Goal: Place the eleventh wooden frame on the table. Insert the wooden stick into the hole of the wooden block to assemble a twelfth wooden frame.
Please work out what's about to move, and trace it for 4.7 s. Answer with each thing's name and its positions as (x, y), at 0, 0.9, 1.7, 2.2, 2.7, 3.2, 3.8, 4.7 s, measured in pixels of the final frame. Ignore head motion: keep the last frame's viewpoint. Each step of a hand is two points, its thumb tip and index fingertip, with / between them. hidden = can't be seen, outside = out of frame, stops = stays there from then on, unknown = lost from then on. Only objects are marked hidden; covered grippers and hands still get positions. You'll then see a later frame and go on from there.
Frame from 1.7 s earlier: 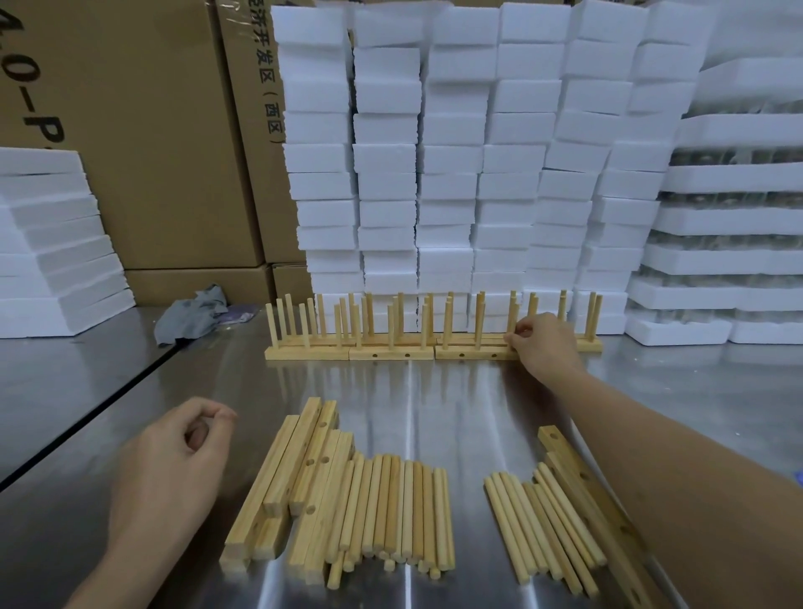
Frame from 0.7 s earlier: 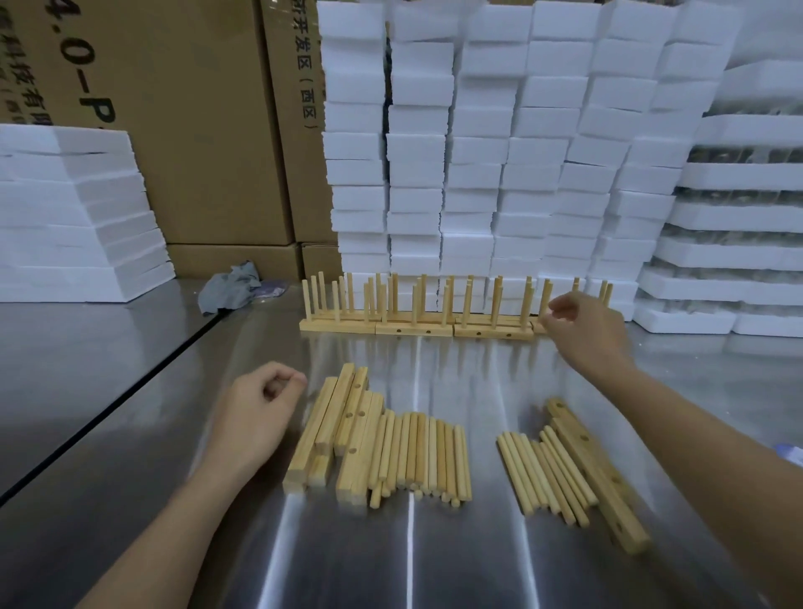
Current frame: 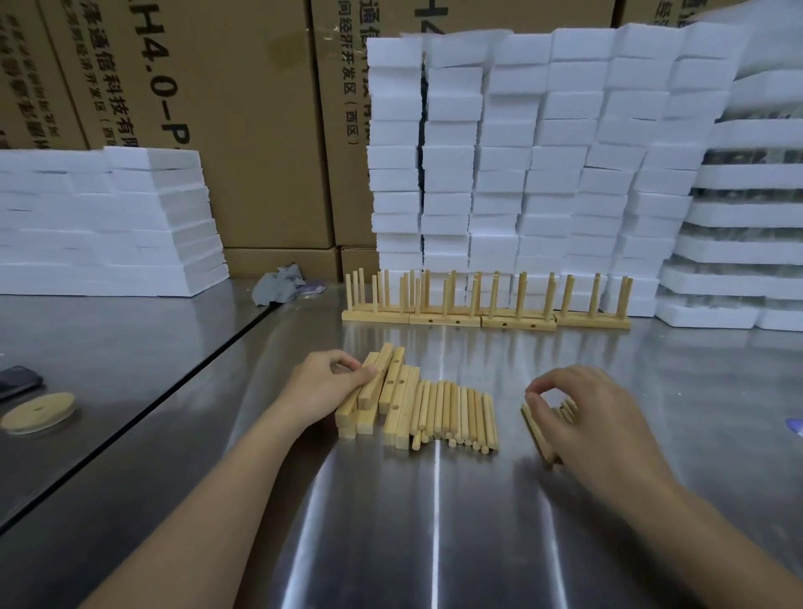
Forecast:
wooden block with three holes: (353, 394) (432, 328) (418, 340) (414, 351) (413, 355) (412, 356) (420, 392) (411, 374)
round wooden stick: (537, 433) (537, 433) (537, 433) (537, 433) (523, 446) (514, 472) (504, 413) (493, 363)
left hand: (377, 363)/(366, 370) (413, 317)/(414, 314) (400, 319)/(418, 321) (400, 326)/(415, 329) (402, 325)/(417, 333) (403, 325)/(416, 333) (441, 366)/(445, 371) (446, 365)/(445, 369)
right hand: (530, 396)/(526, 395) (485, 408)/(497, 354) (511, 405)/(509, 376) (495, 453)/(499, 395) (535, 472)/(511, 425) (516, 480)/(496, 448) (506, 420)/(500, 417) (531, 380)/(533, 369)

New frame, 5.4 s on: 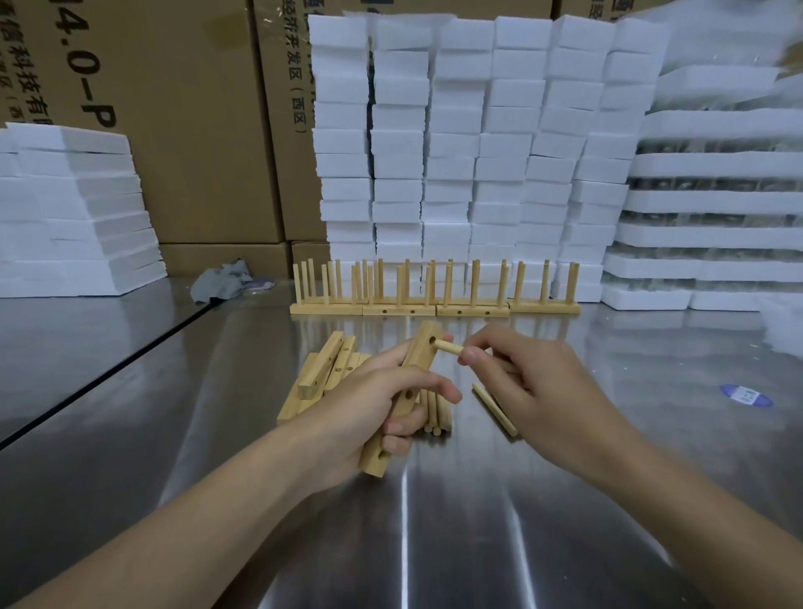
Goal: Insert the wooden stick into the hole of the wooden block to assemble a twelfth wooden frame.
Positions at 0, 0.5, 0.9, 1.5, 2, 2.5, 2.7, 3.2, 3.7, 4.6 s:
wooden block with three holes: (404, 397) (414, 390) (420, 387) (380, 395) (375, 380) (378, 353) (371, 385) (390, 351) (382, 337) (362, 389)
round wooden stick: (467, 353) (472, 354) (478, 364) (454, 337) (454, 339) (452, 347) (449, 340) (451, 356) (447, 347) (381, 300)
round wooden stick: (494, 411) (494, 411) (494, 411) (494, 411) (494, 411) (494, 411) (494, 411) hidden hidden (478, 405)
left hand: (440, 379)/(459, 341) (439, 374)/(461, 335) (458, 381)/(465, 343) (414, 329)/(407, 353) (409, 304)/(400, 345) (415, 310)/(398, 348) (408, 306)/(394, 345) (428, 319)/(403, 354) (418, 308)/(399, 343) (354, 303)/(372, 336)
right hand: (468, 350)/(461, 368) (463, 346)/(464, 364) (469, 336)/(463, 386) (482, 329)/(483, 371) (480, 317)/(498, 384) (472, 337)/(505, 384) (473, 321)/(498, 387) (457, 338)/(498, 386) (465, 326)/(504, 384) (474, 404)/(484, 412)

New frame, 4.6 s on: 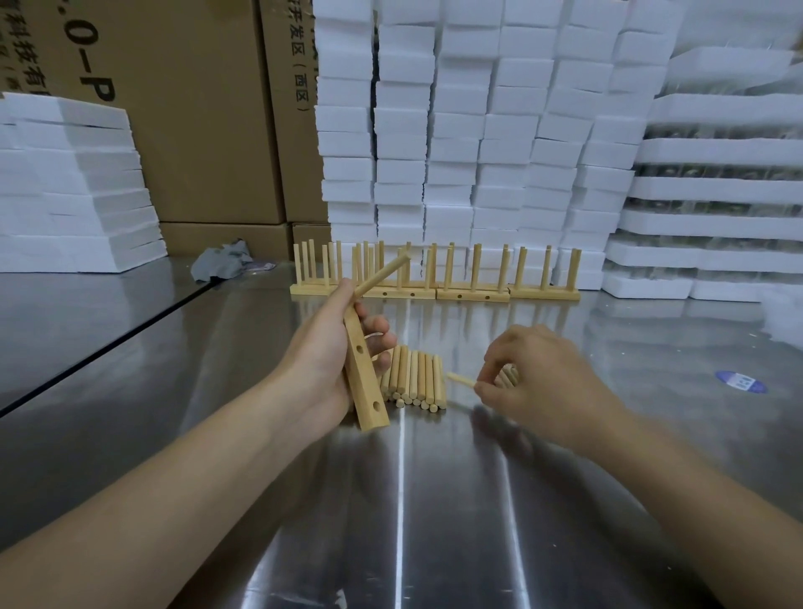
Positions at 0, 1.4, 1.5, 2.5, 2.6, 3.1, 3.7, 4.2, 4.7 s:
wooden block with three holes: (360, 364) (389, 371) (395, 347) (374, 380) (375, 376) (372, 366) (363, 355) (358, 357) (331, 356)
round wooden stick: (380, 275) (459, 309) (467, 317) (424, 308) (432, 307) (438, 296) (440, 298) (423, 291) (369, 275)
round wooden stick: (474, 383) (434, 374) (435, 374) (407, 368) (406, 366) (428, 358) (423, 358) (419, 355) (391, 324)
left hand: (354, 278)/(371, 312) (409, 281)/(427, 303) (419, 283)/(432, 305) (390, 292)/(410, 305) (395, 285)/(417, 301) (396, 278)/(417, 298) (402, 269)/(412, 297) (389, 271)/(392, 299) (343, 270)/(336, 297)
right hand: (470, 383)/(480, 390) (413, 364)/(415, 403) (415, 353)/(441, 414) (406, 359)/(416, 383) (409, 356)/(415, 389) (424, 339)/(428, 365) (428, 340)/(478, 387) (451, 335)/(474, 382) (506, 363)/(497, 366)

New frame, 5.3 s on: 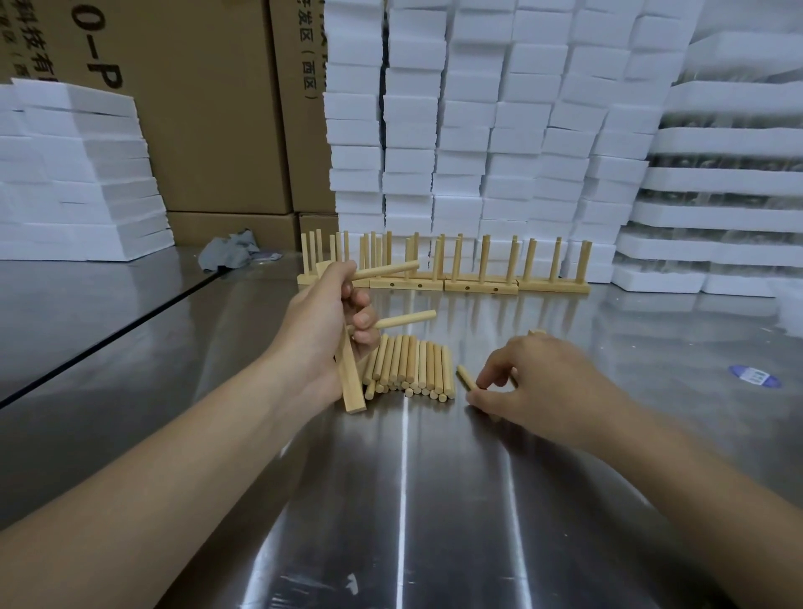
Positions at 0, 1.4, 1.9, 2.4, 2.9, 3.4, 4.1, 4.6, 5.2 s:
wooden block with three holes: (344, 349) (359, 346) (363, 354) (368, 366) (362, 351) (373, 370) (369, 347) (372, 353) (352, 328)
round wooden stick: (383, 270) (409, 267) (406, 278) (402, 288) (382, 265) (381, 299) (400, 257) (412, 268) (406, 241)
round wooden stick: (404, 319) (423, 324) (419, 332) (422, 338) (411, 314) (416, 327) (423, 314) (431, 329) (418, 307)
round wooden stick: (472, 384) (409, 388) (410, 394) (402, 405) (397, 386) (410, 393) (416, 383) (422, 395) (418, 373)
left hand: (359, 264)/(350, 290) (383, 260)/(370, 289) (379, 271)/(369, 297) (375, 284)/(370, 307) (355, 269)/(360, 287) (363, 295)/(369, 317) (369, 260)/(369, 277) (378, 265)/(375, 289) (371, 236)/(356, 267)
right hand: (462, 387)/(475, 389) (421, 380)/(416, 399) (398, 396)/(417, 414) (455, 417)/(440, 421) (405, 406)/(404, 388) (412, 374)/(425, 386) (406, 392)/(420, 376) (456, 407)/(453, 410) (490, 288)/(442, 312)

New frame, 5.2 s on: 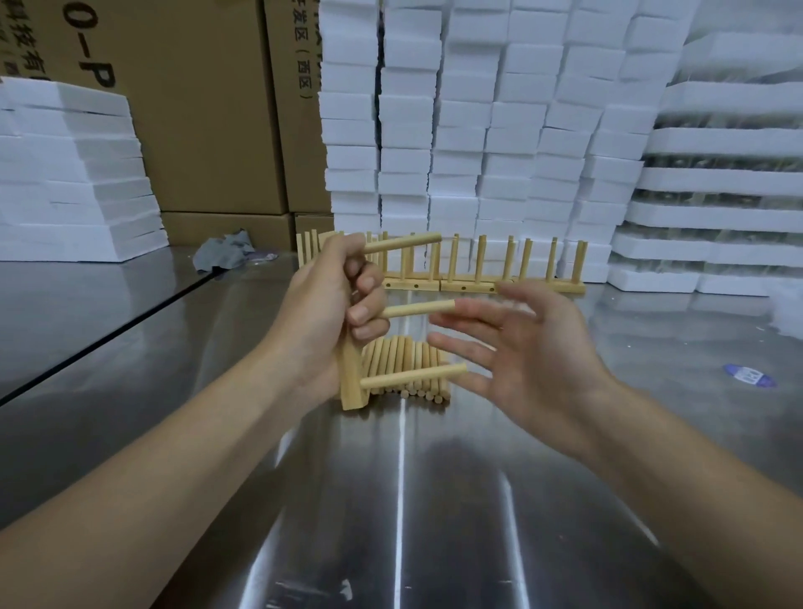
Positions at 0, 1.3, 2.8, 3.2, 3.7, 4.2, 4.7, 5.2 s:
wooden block with three holes: (348, 330) (340, 333) (362, 351) (368, 361) (387, 368) (378, 369) (349, 347) (349, 337)
round wooden stick: (401, 242) (393, 251) (434, 279) (446, 301) (453, 304) (456, 304) (416, 267) (414, 259)
round wooden stick: (414, 309) (403, 313) (423, 345) (440, 373) (462, 392) (456, 379) (418, 333) (420, 326)
round wooden stick: (414, 375) (399, 377) (413, 408) (414, 434) (429, 451) (432, 450) (414, 402) (391, 396)
left hand: (367, 238)/(351, 268) (361, 244)/(349, 273) (399, 263)/(392, 290) (423, 263)/(400, 310) (451, 253)/(443, 306) (443, 273)/(423, 313) (393, 253)/(370, 287) (390, 247)/(367, 275)
right hand: (486, 290)/(438, 314) (421, 363)/(433, 390) (433, 324)/(463, 380) (463, 299)/(471, 327) (451, 282)/(508, 344) (473, 286)/(494, 338) (489, 289)/(483, 345) (377, 409)/(407, 416)

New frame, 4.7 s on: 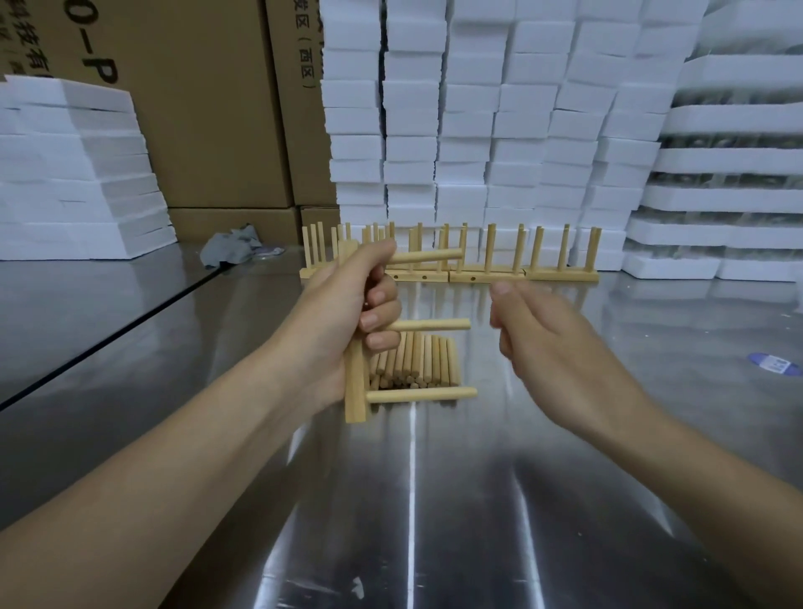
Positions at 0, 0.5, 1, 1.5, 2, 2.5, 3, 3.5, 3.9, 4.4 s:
wooden block with three holes: (354, 339) (354, 329) (379, 340) (357, 341) (387, 356) (343, 313) (370, 310) (444, 296) (481, 298) (593, 281)
round wooden stick: (422, 255) (419, 247) (454, 260) (374, 252) (451, 277) (367, 203) (343, 218) (393, 250) (432, 252) (564, 253)
round wooden stick: (425, 324) (427, 316) (452, 337) (405, 300) (446, 342) (397, 268) (392, 256) (450, 248) (489, 251) (599, 250)
round wooden stick: (422, 394) (398, 389) (411, 408) (405, 374) (409, 355) (413, 335) (445, 292) (509, 241) (544, 245) (635, 246)
left hand: (397, 241)/(375, 277) (394, 235)/(372, 264) (418, 247)/(402, 272) (349, 255)/(345, 276) (406, 264)/(397, 288) (336, 208)/(330, 242) (331, 232)/(342, 256) (412, 290)/(406, 259) (433, 289)/(415, 250) (300, 305)/(312, 308)
right hand: (499, 276)/(493, 336) (384, 402)/(414, 409) (448, 426)/(435, 428) (398, 377)/(414, 377) (456, 447)/(450, 435) (442, 358)/(439, 319) (419, 332)/(402, 357) (510, 291)/(493, 290) (528, 272)/(526, 285) (634, 258)/(628, 269)

